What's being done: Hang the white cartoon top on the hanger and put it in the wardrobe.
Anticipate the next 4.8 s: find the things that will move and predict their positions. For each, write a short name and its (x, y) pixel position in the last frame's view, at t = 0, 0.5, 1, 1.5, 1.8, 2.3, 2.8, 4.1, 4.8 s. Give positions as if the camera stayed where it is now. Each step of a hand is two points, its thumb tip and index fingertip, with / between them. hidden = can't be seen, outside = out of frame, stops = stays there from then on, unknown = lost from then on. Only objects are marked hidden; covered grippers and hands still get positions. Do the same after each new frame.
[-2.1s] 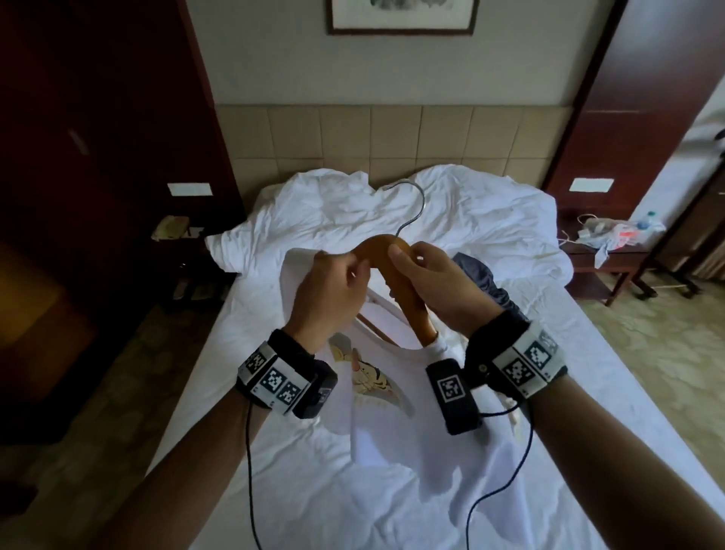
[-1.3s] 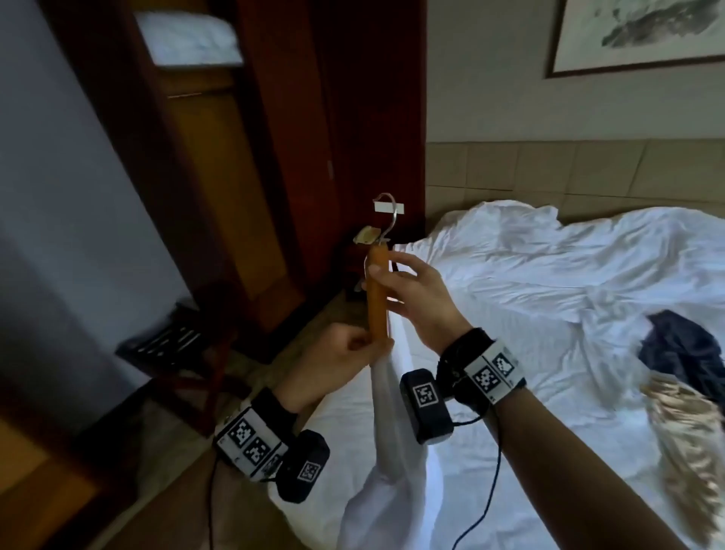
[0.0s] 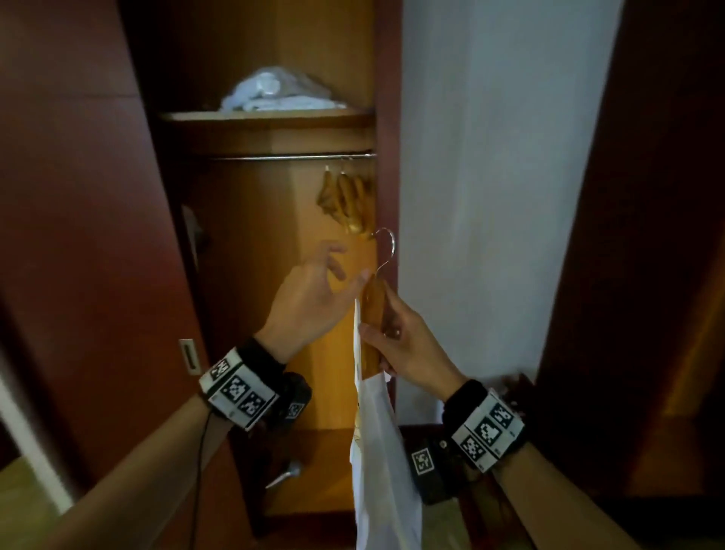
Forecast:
white cartoon T-shirt: (383, 465) (299, 343) (270, 285) (265, 253) (255, 254) (220, 268) (212, 260) (222, 237) (222, 237)
darker wooden hanger: (372, 312) (299, 269) (285, 220) (265, 182) (255, 184) (229, 189) stops
light wooden hanger: (328, 193) (328, 193) (328, 193) (328, 193) (328, 193) (328, 193) (328, 193) (321, 185) (302, 169)
left hand: (367, 267)/(346, 244) (306, 215)/(304, 204) (260, 212)/(262, 221) (261, 212)/(258, 202) (250, 215)/(246, 205) (225, 223)/(215, 202) (228, 219)/(224, 204) (316, 219)/(320, 222) (301, 193)/(310, 200)
right hand: (354, 321)/(371, 270) (288, 266)/(301, 235) (273, 219)/(282, 206) (256, 183)/(264, 170) (246, 187)/(251, 177) (215, 190)/(223, 184) (236, 188)/(247, 182) (326, 206)/(327, 214) (314, 200)/(320, 212)

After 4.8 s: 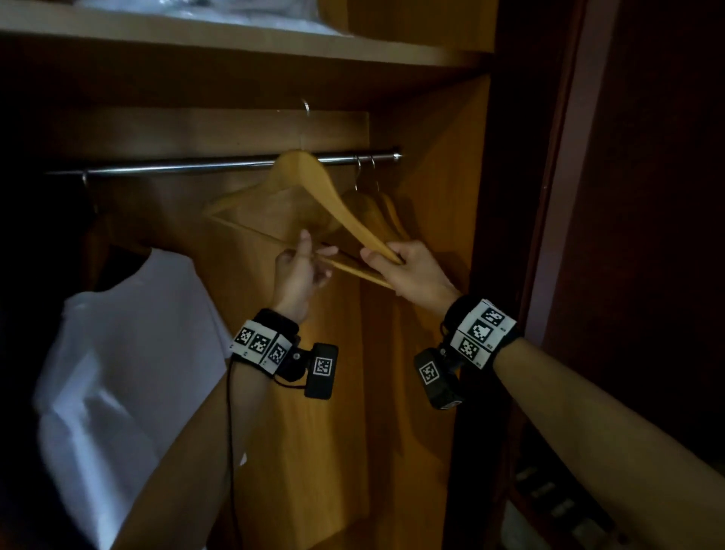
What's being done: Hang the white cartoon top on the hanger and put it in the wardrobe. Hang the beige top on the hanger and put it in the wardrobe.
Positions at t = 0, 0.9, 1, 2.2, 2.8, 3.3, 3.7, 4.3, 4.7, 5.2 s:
light wooden hanger: (300, 187) (656, 340) outside hidden hidden hidden hidden hidden hidden hidden
left hand: (307, 237)/(324, 249) (663, 376)/(639, 337) outside unknown
right hand: (364, 254)/(374, 276) (724, 380)/outside outside unknown

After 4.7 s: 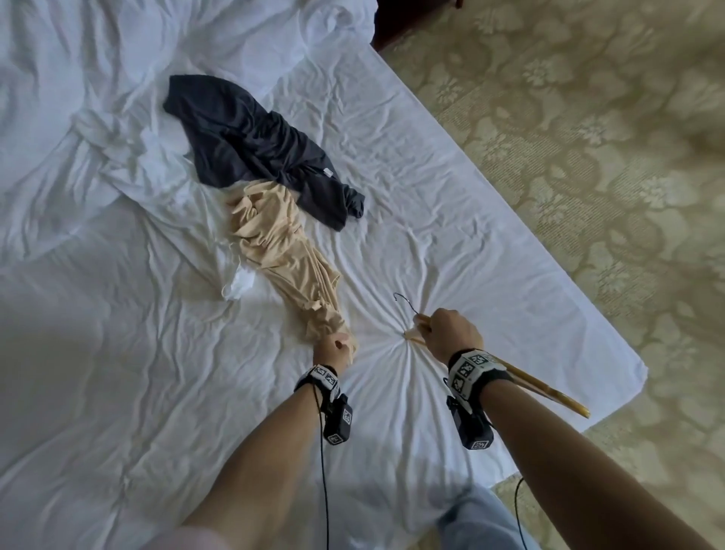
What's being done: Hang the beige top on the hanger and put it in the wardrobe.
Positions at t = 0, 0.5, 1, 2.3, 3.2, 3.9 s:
light wooden hanger: (459, 344) (422, 354) (404, 398) hidden hidden hidden
beige top: (287, 252) (288, 255) (334, 415) outside outside outside
left hand: (342, 348)/(347, 344) (330, 353)/(340, 346) (267, 503)/(282, 489) unknown
right hand: (425, 322)/(436, 334) (413, 354)/(429, 366) (367, 415)/(383, 414) unknown

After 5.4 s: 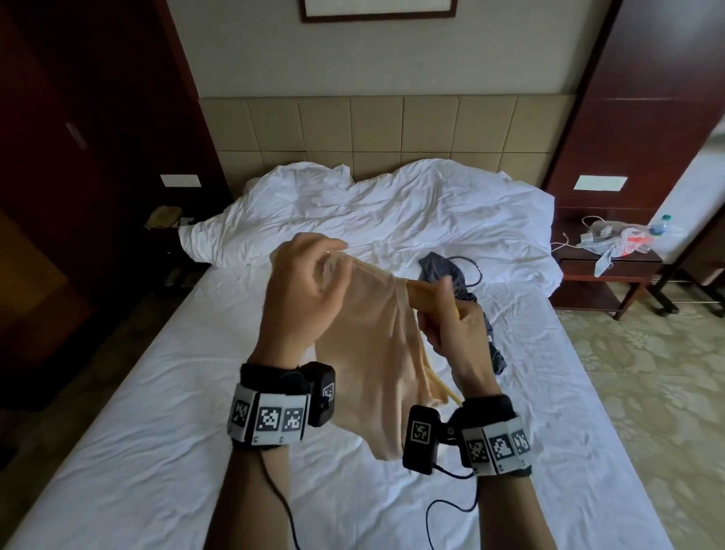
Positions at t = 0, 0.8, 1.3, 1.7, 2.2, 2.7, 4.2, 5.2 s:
light wooden hanger: (428, 298) (429, 288) (424, 273) (428, 286) (399, 287) (351, 274) (303, 286) (367, 315)
beige top: (368, 357) (366, 350) (384, 342) (395, 353) (381, 370) (371, 370) (356, 377) (374, 389)
left hand: (344, 260)/(344, 252) (312, 244)/(311, 222) (380, 264)/(389, 258) (402, 275)/(418, 256) (425, 258)/(393, 268) (320, 230)/(320, 254) (272, 243)/(268, 286) (358, 275)/(345, 308)
right hand: (446, 273)/(420, 319) (450, 257)/(427, 319) (447, 244)/(424, 304) (459, 241)/(425, 302) (472, 249)/(406, 275) (444, 253)/(443, 287) (435, 333)/(428, 328) (400, 319)/(395, 328)

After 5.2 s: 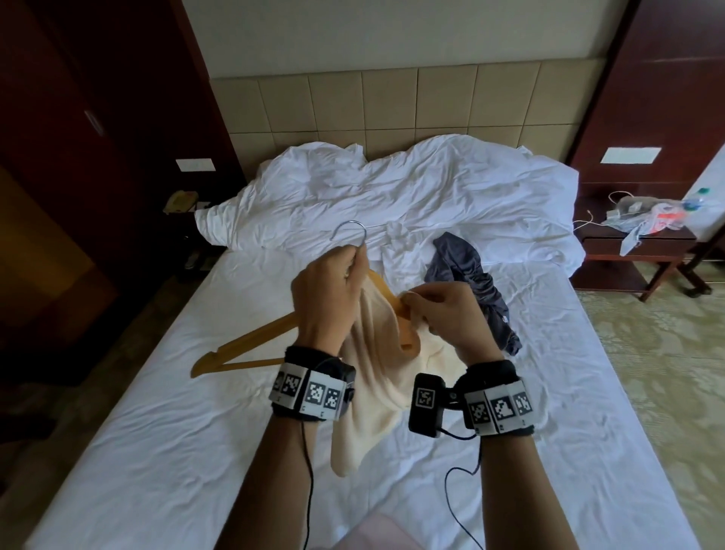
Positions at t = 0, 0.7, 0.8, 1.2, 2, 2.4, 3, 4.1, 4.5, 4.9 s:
light wooden hanger: (372, 289) (363, 302) (361, 302) (348, 290) (374, 297) (420, 283) (449, 273) (424, 273) (419, 273) (406, 271)
beige top: (379, 363) (395, 364) (397, 358) (382, 341) (387, 358) (389, 345) (380, 326) (371, 342) (381, 341) (380, 351)
left hand: (362, 249)/(349, 282) (387, 266)/(369, 295) (373, 260)/(355, 294) (349, 243)/(340, 280) (350, 235)/(383, 265) (331, 244)/(348, 253) (307, 234)/(313, 263) (333, 230)/(336, 261) (343, 228)/(352, 244) (374, 249)/(355, 303)
right hand: (407, 295)/(403, 303) (432, 267)/(430, 261) (447, 271)/(442, 268) (431, 301)/(424, 293) (388, 257)/(368, 278) (417, 242)/(443, 290) (445, 236)/(469, 283) (441, 234)/(465, 286) (439, 234)/(463, 286) (421, 234)/(446, 285)

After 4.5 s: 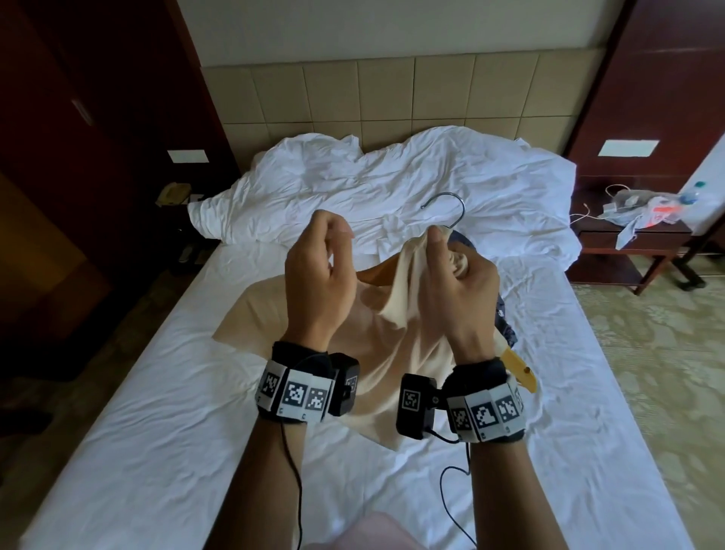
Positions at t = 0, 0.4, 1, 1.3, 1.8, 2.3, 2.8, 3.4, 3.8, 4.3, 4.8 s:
light wooden hanger: (413, 270) (400, 268) (341, 231) (337, 227) (329, 221) (309, 216) (286, 213) (393, 248) (459, 240) (451, 243) (444, 243)
beige top: (374, 340) (373, 350) (359, 354) (357, 356) (358, 347) (359, 346) (350, 340) (370, 350) (398, 349) (386, 350) (383, 350)
left hand: (335, 224)/(345, 240) (367, 245)/(348, 301) (276, 220)/(284, 280) (263, 215)/(275, 277) (247, 217)/(271, 273) (228, 219)/(262, 272) (208, 221)/(247, 271) (337, 230)/(334, 279) (305, 244)/(306, 295) (280, 241)/(289, 289) (238, 231)/(275, 270)
right hand: (434, 230)/(458, 283) (415, 231)/(441, 282) (447, 243)/(464, 291) (459, 240)/(461, 286) (502, 243)/(474, 289) (550, 245)/(492, 277) (510, 255)/(487, 281) (396, 230)/(405, 254) (467, 220)/(468, 239) (461, 222)/(459, 242) (456, 219)/(455, 247)

